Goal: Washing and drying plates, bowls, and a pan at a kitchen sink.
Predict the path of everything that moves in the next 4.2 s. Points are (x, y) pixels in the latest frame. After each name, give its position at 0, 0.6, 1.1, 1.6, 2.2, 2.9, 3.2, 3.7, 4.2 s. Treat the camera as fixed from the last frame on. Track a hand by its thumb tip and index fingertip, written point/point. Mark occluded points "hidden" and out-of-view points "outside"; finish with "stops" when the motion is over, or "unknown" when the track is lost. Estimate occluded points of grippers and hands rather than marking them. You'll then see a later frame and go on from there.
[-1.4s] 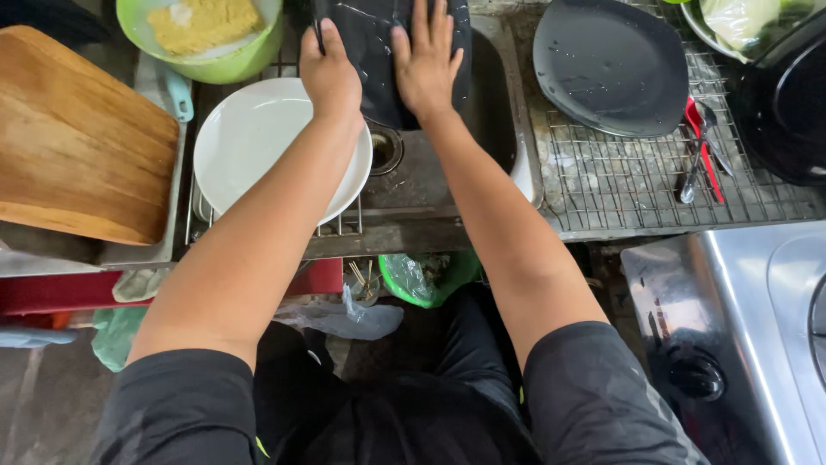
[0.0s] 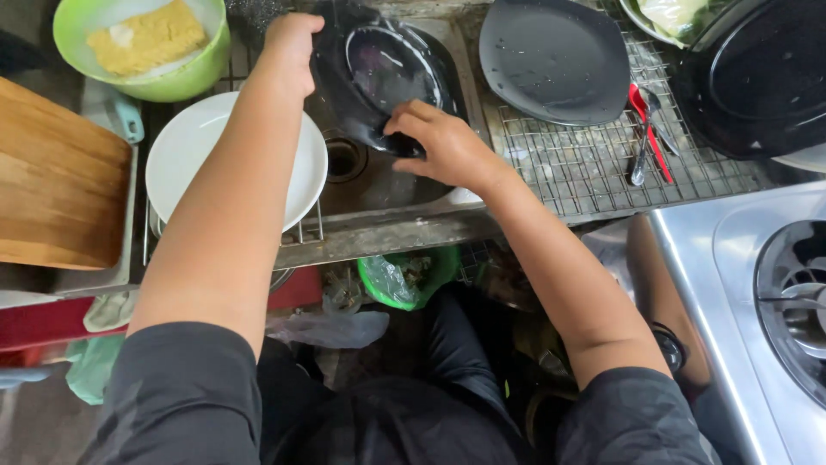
black squarish plate: (385, 78) (361, 67) (384, 70) (383, 60) (355, 69) (336, 67) (326, 55) (342, 64) (363, 68)
left hand: (322, 13)/(329, 15) (293, 3)/outside (298, 13)/(312, 23) (282, 9)/(298, 13) (268, 20)/(282, 36) (267, 10)/(272, 12) (263, 7)/outside (261, 34)/(265, 27) (265, 31)/(250, 12)
right hand: (401, 160)/(391, 126) (390, 45)/(376, 22) (363, 28)/outside (350, 48)/(326, 23) (318, 88)/(313, 45) (318, 72)/(320, 32) (330, 52)/(333, 12) (312, 35)/outside (420, 22)/(430, 28)

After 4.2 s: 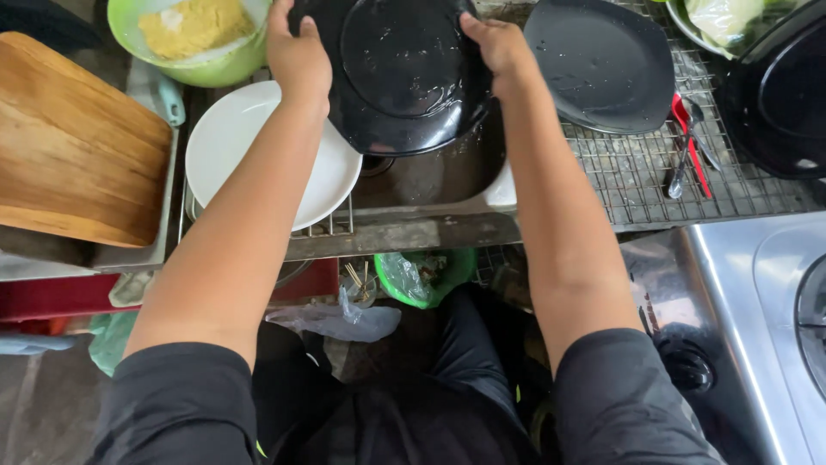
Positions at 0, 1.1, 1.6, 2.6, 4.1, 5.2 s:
black squarish plate: (400, 62) (527, 41) (590, 22) (577, 56) stops
round white plate: (274, 158) (274, 158) (279, 149) (264, 140) (401, 42) (367, 48)
left hand: (306, 21)/(293, 2) (345, 41)/(355, 46) (236, 133)/(207, 114) (194, 139)/(184, 134) (340, 52)/(339, 31) (316, 21)/(317, 1)
right hand: (461, 18)/(470, 24) outside (617, 41)/(624, 22) (536, 96)/(544, 77) unknown

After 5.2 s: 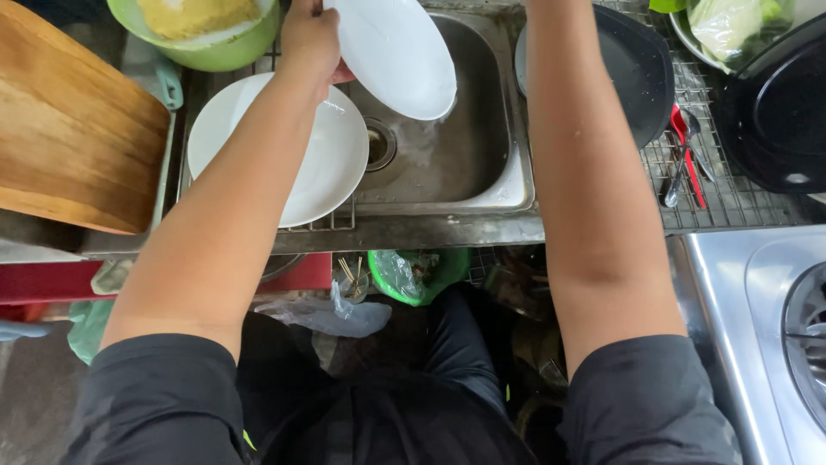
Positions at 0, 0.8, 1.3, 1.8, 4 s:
round white plate: (394, 49) (399, 59) (418, 56) (421, 63) (420, 42)
left hand: (333, 13)/outside (347, 25)/(352, 12) (358, 31)/(364, 20) (365, 21)/(371, 0) unknown

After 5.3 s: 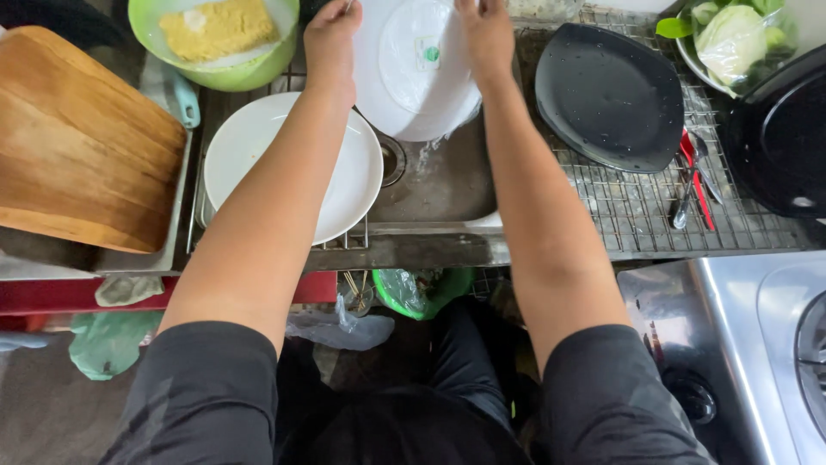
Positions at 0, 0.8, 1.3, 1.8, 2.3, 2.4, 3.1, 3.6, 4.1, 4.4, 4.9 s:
round white plate: (416, 62) (442, 53) (404, 58) (399, 72) (414, 54) (428, 54) (633, 46) (612, 70) (616, 86) stops
round white plate: (293, 168) (293, 168) (293, 168) (293, 168) (293, 168) (293, 168) (295, 159) (305, 145) (376, 88) (422, 86) (441, 59)
left hand: (358, 6)/(361, 1) (407, 6)/(410, 25) outside/(381, 13) (351, 14)/(367, 40) (331, 11)/(343, 50) (341, 31)/(338, 63) (233, 117)/(231, 106) (222, 125)/(229, 133) (300, 76)/(307, 68) (356, 73)/(361, 72) (374, 66)/(389, 65)
right hand: outside (493, 8)/outside (395, 81)/(383, 57) (369, 43)/(393, 6) (470, 49)/(485, 21) (491, 36)/(494, 13) (717, 48)/(728, 21) (659, 95)/(687, 89) (493, 61)/(484, 71) (484, 102)/(486, 81) (501, 79)/(514, 49)

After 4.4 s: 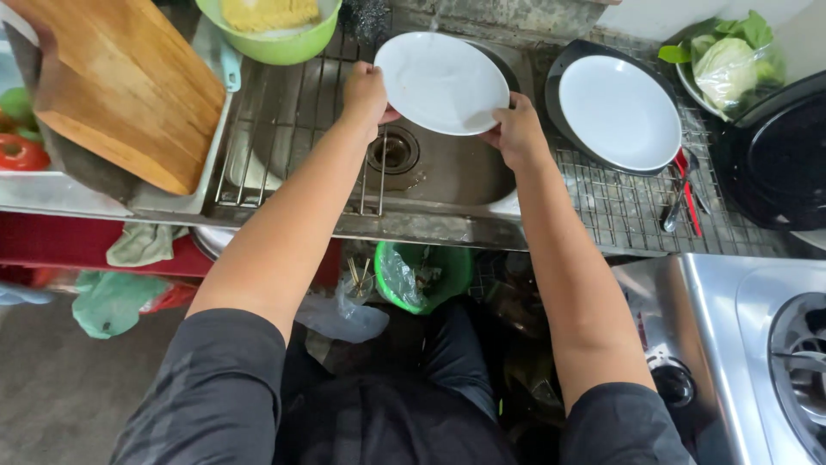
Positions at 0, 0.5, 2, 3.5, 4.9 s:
round white plate: (441, 83) (461, 63) (419, 74) (441, 59) (468, 64)
left hand: (379, 71)/(384, 71) (396, 68)/(410, 68) (398, 60)/(385, 46) (411, 14)/(432, 35) (415, 25)/(406, 23)
right hand: (494, 110)/(498, 92) (513, 92)/(526, 65) (405, 59)/(419, 26) (475, 111)/(472, 61) (515, 23)/(520, 32)

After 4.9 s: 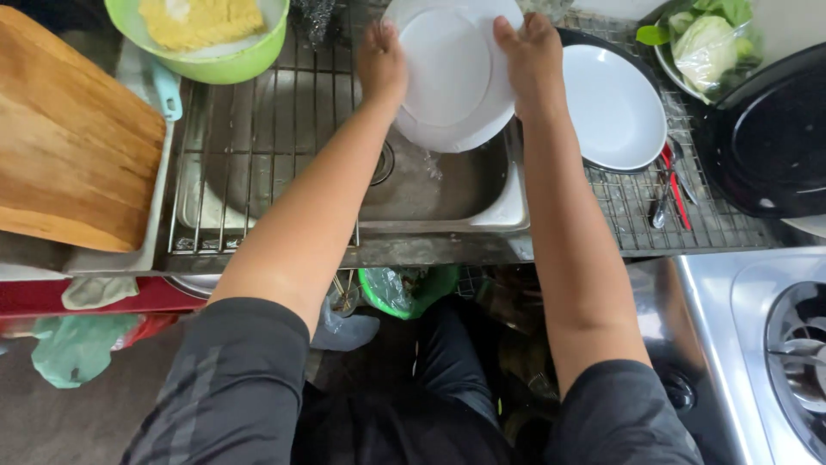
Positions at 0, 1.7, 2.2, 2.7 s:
round white plate: (450, 68) (384, 85) (389, 98) (403, 81)
left hand: (387, 19)/(377, 16) (358, 65)/(368, 49) (366, 76)/(374, 59) (381, 81)/(388, 51)

